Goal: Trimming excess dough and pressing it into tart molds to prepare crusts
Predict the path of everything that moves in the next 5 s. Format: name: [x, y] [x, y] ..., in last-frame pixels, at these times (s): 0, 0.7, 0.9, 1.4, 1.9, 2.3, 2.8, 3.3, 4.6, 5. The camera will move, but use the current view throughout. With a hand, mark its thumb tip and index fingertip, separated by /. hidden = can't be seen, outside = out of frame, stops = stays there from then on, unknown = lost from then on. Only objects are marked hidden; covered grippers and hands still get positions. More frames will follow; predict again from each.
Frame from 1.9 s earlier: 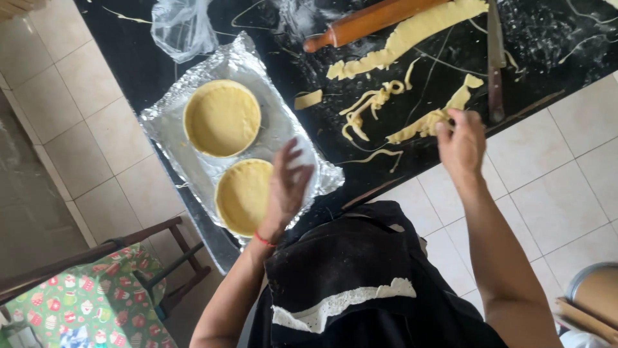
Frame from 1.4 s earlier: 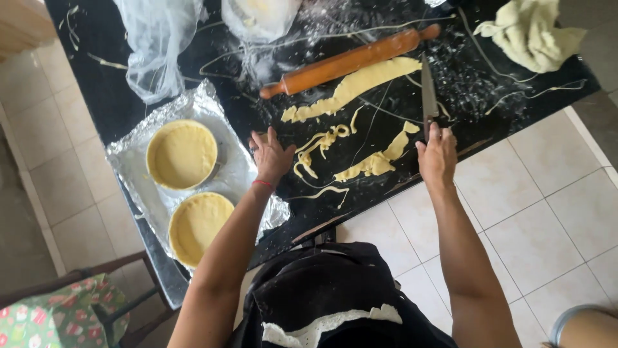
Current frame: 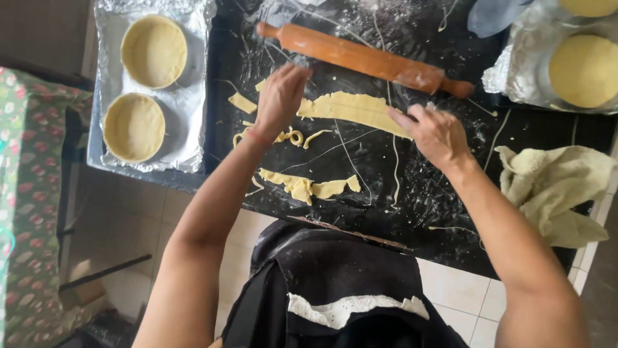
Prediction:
kitchen knife with wooden handle: hidden [371, 100] [373, 103] [392, 106] [398, 109] [421, 93] [435, 107] [301, 150] [394, 192] [394, 192]
long dough strip: [348, 109] [348, 112] [348, 111] [360, 111] [359, 112] [356, 114] [358, 128] [361, 125] [362, 122] [350, 118]
short tapered dough trimming: hidden hidden hidden [362, 93] [366, 95] [389, 75] [403, 96] stops
left hand: [308, 79]/[313, 75] [361, 153]/[363, 118] [362, 155]/[363, 117] [389, 160]/[392, 120] [390, 159]/[394, 120] [392, 167]/[393, 124] [296, 115]/[323, 101] [296, 113]/[293, 101] [319, 124]/[321, 109] [331, 128]/[333, 117]
right hand: [418, 117]/[391, 109] [393, 105]/[374, 99] [397, 106]/[376, 99] [435, 115]/[406, 107] [441, 118]/[414, 109] [445, 104]/[428, 92] [460, 136]/[455, 115] [305, 181]/[310, 157] [379, 145]/[385, 128] [374, 130]/[373, 125]

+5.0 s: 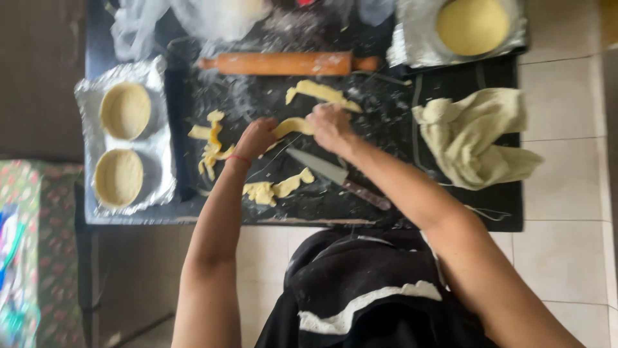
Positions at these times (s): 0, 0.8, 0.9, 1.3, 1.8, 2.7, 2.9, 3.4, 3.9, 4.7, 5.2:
long dough strip: [295, 125] [467, 147] [519, 135] [580, 99] [511, 30] [494, 26] [494, 29] [496, 26] [497, 24] [501, 36] [503, 26]
left hand: [279, 136]/[280, 127] [450, 159]/[455, 148] [489, 154]/[490, 141] [563, 113]/[563, 105] [480, 40]/[493, 42] [471, 59]/[472, 59] [472, 59]/[474, 56] [462, 66]/[468, 68] [488, 54]/[486, 55] [494, 46]/[492, 51] [501, 37]/[501, 41]
right hand: [315, 128]/[313, 124] [505, 138]/[485, 137] [563, 126]/[538, 125] [613, 73]/[581, 81] outside/[531, 3] [511, 39]/[492, 35] [510, 43]/[493, 38] [502, 50]/[497, 44] [512, 44]/[495, 40] [508, 26]/[506, 21] [492, 12]/[497, 9]

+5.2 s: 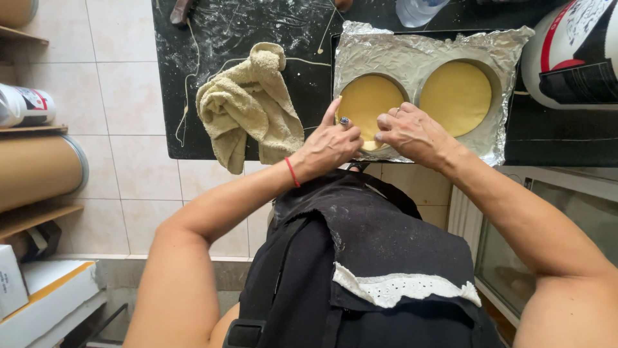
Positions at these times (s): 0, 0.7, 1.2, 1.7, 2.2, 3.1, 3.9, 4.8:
long dough strip: [369, 145] [375, 144] [379, 142] [383, 142] [383, 142] [388, 140] [367, 139] [362, 136]
left hand: [357, 142]/[354, 143] [362, 143]/[364, 143] [367, 144]/[365, 145] [377, 143]/[376, 146] [382, 143]/[379, 147] [377, 146]/[379, 149] [386, 143]/[389, 140] [385, 144]/[388, 143]
right hand: [386, 135]/[387, 139] [393, 132]/[392, 138] [398, 134]/[394, 125] [400, 128]/[402, 130] [398, 146]/[398, 142] [411, 118]/[403, 124] [409, 125]/[408, 126] [405, 127]/[405, 129]

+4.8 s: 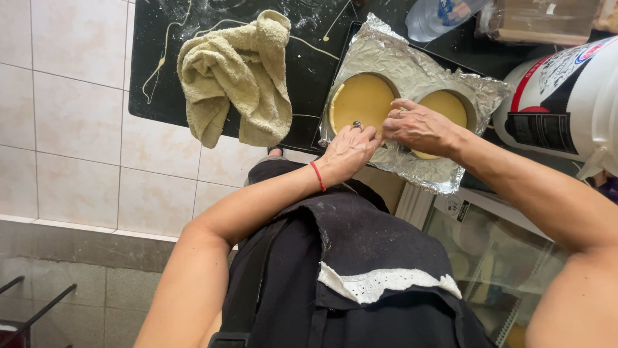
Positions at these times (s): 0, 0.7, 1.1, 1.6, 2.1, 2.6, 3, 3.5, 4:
long dough strip: [350, 133] [363, 144] [353, 147] [365, 137] [365, 138] [363, 141] [363, 145] [362, 147] [356, 146]
left hand: [370, 146]/[373, 145] [352, 140]/[350, 142] [342, 139]/[339, 142] [339, 100]/[335, 109] [338, 99]/[337, 106] [337, 128]/[342, 122] [345, 137]/[342, 137] [344, 138]/[340, 141] outside
right hand: [392, 134]/[392, 136] [390, 138]/[397, 131] [365, 151]/[366, 152] [338, 143]/[349, 141] [338, 135]/[346, 135] [398, 110]/[410, 102] [400, 103]/[405, 105] [398, 100]/[403, 104] [395, 106]/[411, 97]

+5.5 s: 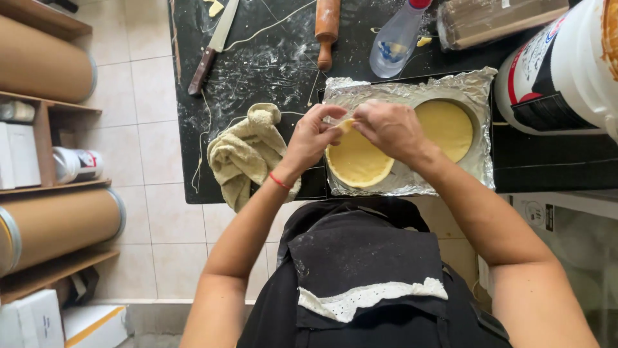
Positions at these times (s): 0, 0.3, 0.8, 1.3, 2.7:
left hand: [343, 131]/[345, 113] [338, 134]/[339, 124] [334, 135]/[329, 132] [334, 144]/[328, 137] [338, 126]/[339, 129]
right hand: [355, 125]/[357, 119] [353, 122]/[359, 122] [349, 119]/[350, 119] [340, 122]/[351, 118] [359, 125]/[361, 119]

